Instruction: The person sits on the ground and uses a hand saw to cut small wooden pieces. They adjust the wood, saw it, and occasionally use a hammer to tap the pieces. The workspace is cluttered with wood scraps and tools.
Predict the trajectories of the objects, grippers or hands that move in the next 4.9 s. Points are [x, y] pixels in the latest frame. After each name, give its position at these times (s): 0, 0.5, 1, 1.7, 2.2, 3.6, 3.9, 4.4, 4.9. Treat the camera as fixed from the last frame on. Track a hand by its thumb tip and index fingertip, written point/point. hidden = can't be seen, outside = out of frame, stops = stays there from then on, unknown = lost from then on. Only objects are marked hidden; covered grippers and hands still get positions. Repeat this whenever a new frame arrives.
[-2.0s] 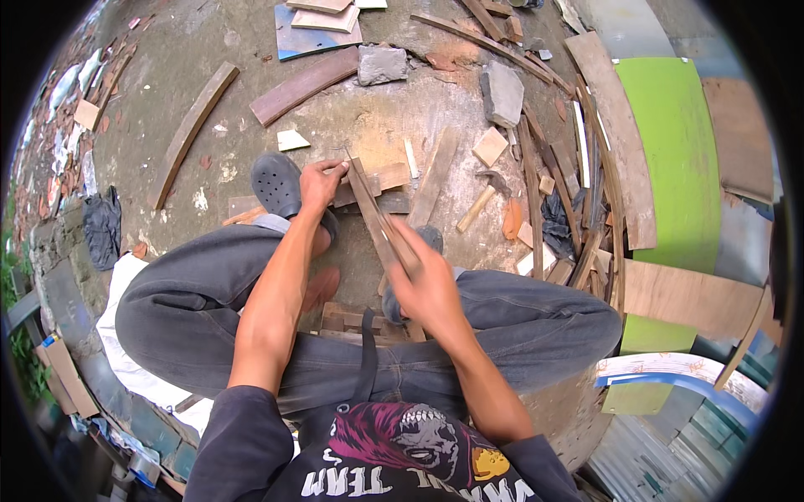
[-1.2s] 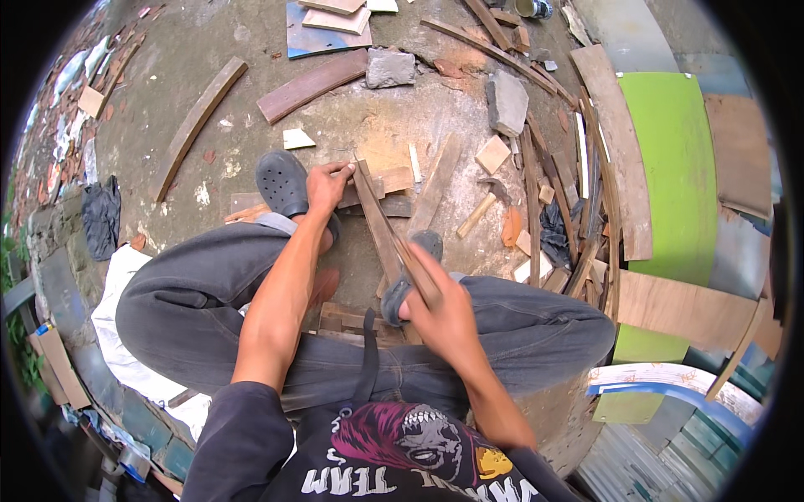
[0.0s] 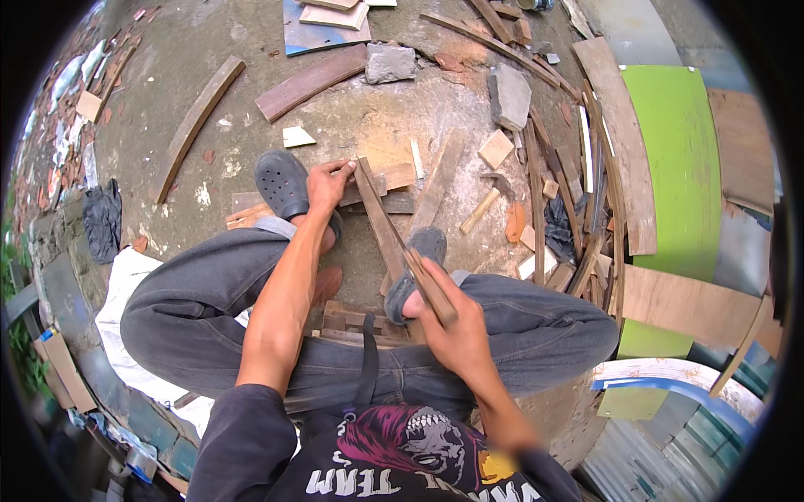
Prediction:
hand saw with wooden handle: [410, 254] [406, 248] [384, 182] [393, 247] [382, 181] [383, 213] [374, 179] [382, 201] [408, 257]
right hand: [425, 305]/[427, 256] [416, 290]/[418, 243] [385, 200]/[393, 166] [400, 294]/[404, 244] [381, 218]/[388, 180] [388, 245]/[390, 203] [380, 205]/[385, 169] [391, 241]/[393, 200] [416, 294]/[413, 249]

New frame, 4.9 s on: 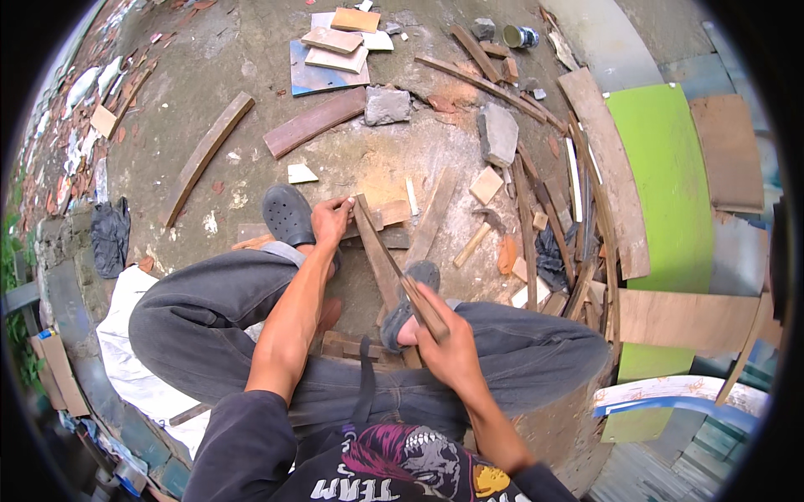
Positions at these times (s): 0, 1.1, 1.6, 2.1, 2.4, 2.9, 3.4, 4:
hand saw with wooden handle: [404, 279] [383, 213] [401, 270] [404, 295] [382, 249] [401, 277] [395, 250] [385, 231]
left hand: [352, 198]/[349, 198] [368, 194]/[363, 194] [357, 198]/[352, 198] [344, 195]/[340, 195] [350, 195]/[346, 195] [347, 197]/[342, 196] [348, 195]/[345, 194] [359, 197]/[356, 196]
right hand: [412, 313]/[409, 272] [394, 247]/[398, 213] [410, 306]/[410, 266] [408, 330]/[409, 281] [388, 285]/[391, 244] [403, 317]/[404, 269] [408, 284]/[402, 246] [389, 258]/[392, 223]

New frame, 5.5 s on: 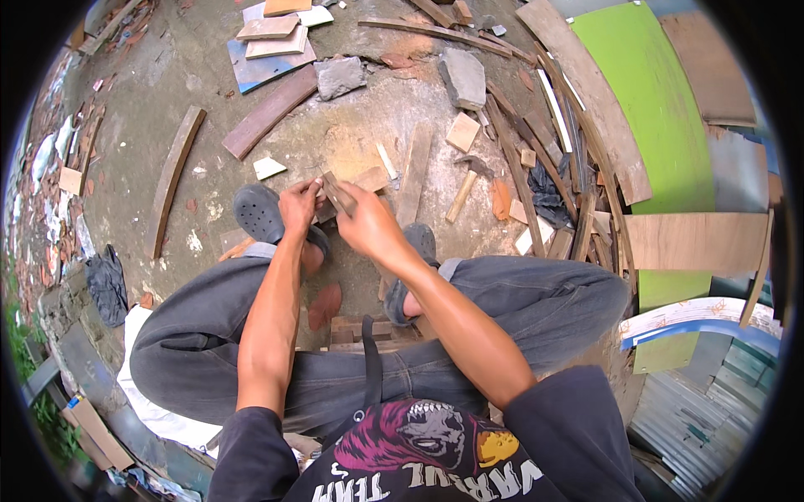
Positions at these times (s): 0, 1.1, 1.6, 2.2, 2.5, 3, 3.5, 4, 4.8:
hand saw with wooden handle: [338, 193] [358, 246] [363, 270] [492, 234] [449, 239] [422, 233] [409, 236] [366, 226] [322, 187]
left hand: [319, 181]/[317, 182] [306, 186]/[303, 187] [305, 187]/[302, 187] [317, 169]/[311, 176] [326, 173]/[318, 183] [295, 155]/[322, 170] [290, 158]/[328, 170] [312, 189]/[311, 188] [326, 203]/[317, 191]
right hand: [346, 215]/[341, 182] [368, 271]/[356, 226] [379, 343]/[376, 273] [506, 288]/[516, 252] [476, 296]/[480, 260] [453, 290]/[457, 255] [456, 296]/[458, 253] [409, 287]/[411, 235] [330, 212]/[332, 177]

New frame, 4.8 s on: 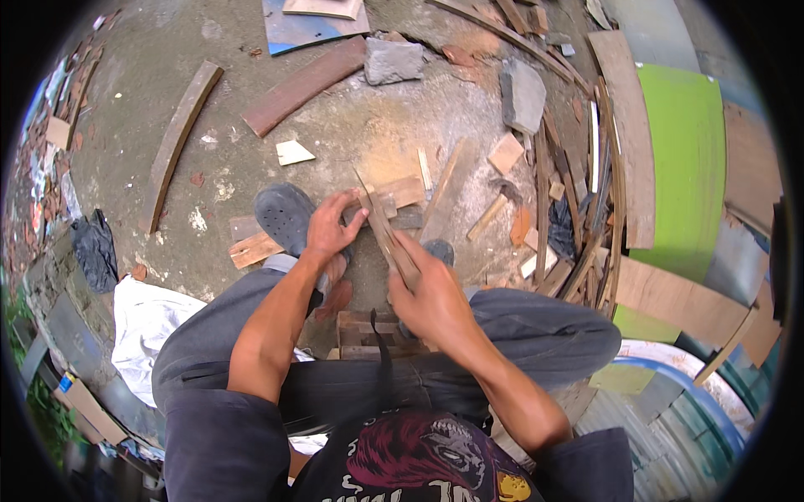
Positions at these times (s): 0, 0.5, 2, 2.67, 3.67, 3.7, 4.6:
hand saw with wooden handle: [391, 238] [426, 289] [380, 222] [419, 310] [505, 324] [505, 322] [485, 304]
left hand: [366, 212]/[357, 195] [359, 208]/[352, 193] [356, 210]/[361, 190] [343, 204]/[346, 186] [397, 262]/[401, 228] [398, 274]/[409, 241] [291, 143]/[261, 109]
right hand: [398, 273]/[403, 227] [444, 339]/[447, 284] [404, 268]/[409, 231] [436, 342]/[437, 296] [502, 378]/[527, 335] [502, 377]/[527, 333] [505, 354]/[516, 322]

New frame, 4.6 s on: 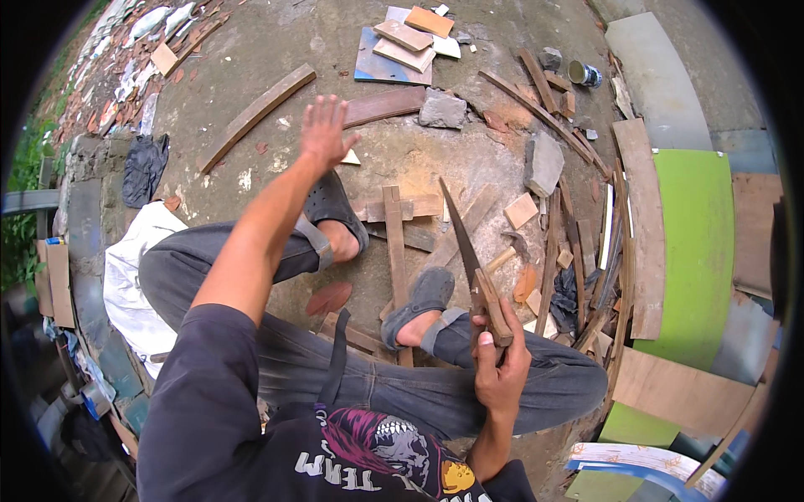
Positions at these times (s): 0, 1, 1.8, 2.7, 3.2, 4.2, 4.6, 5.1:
hand saw with wooden handle: [475, 269] [416, 207] [410, 204] [411, 238] [416, 211] [438, 215] [419, 219] [413, 228]
left hand: [356, 135]/[345, 102] [390, 209]/[388, 190] [374, 198]/[376, 182] [354, 199]/[353, 182] [379, 182]/[383, 172] [448, 162]/[447, 198] [425, 175]/[427, 206] [416, 193]/[420, 219]
right hand: [487, 332]/[504, 299] [413, 212]/[415, 198] [406, 224]/[403, 202] [421, 270]/[412, 241] [411, 223]/[424, 194] [438, 226]/[461, 178] [420, 241]/[440, 199] [413, 247]/[435, 199]

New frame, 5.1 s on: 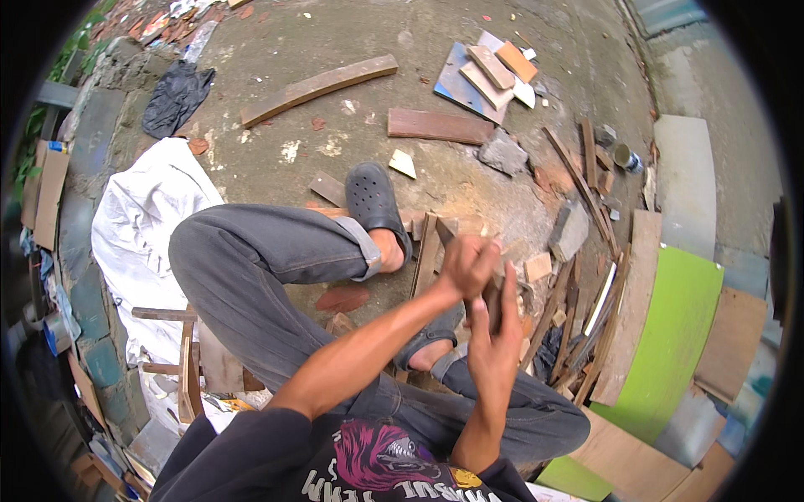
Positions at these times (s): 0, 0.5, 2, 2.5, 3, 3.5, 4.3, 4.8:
hand saw with wooden handle: [482, 279] [488, 288] [482, 287] [523, 259] [509, 259] [508, 262] [479, 234] [499, 268]
left hand: [492, 246]/[482, 267] [520, 260]/[504, 276] [452, 246]/[428, 217] [487, 210]/[484, 201] [532, 253]/[506, 260] [527, 235]/[513, 262] [494, 203]/[482, 228] [515, 239]/[507, 266]
right hand: [486, 300]/[513, 263] [495, 322]/[523, 280] [476, 333]/[504, 302] [533, 286]/[552, 249] [531, 274]/[528, 258] [529, 267]/[519, 258] [500, 223]/[488, 223] [532, 281]/[517, 273]

